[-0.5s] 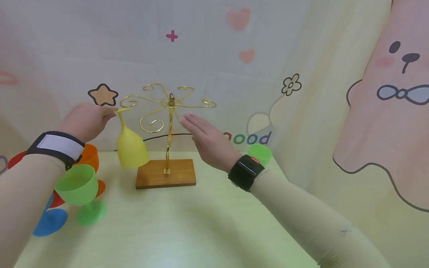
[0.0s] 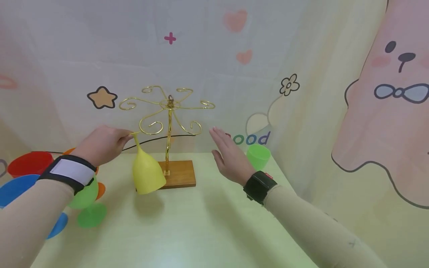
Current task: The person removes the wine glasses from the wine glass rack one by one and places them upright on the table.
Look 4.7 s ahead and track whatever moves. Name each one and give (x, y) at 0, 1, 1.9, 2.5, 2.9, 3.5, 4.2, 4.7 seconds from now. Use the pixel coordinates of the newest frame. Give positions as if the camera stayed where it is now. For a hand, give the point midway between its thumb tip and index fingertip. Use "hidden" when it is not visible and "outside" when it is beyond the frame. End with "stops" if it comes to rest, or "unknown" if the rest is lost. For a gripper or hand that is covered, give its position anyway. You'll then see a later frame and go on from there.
yellow plastic wine glass: (146, 168) (159, 172) (189, 185) (179, 175) (183, 179) (181, 182) (213, 172) (266, 181)
left hand: (143, 139) (151, 144) (176, 177) (177, 186) (177, 191) (181, 194) (171, 176) (164, 180)
right hand: (215, 139) (219, 143) (217, 149) (218, 149) (209, 159) (192, 180) (220, 174) (268, 180)

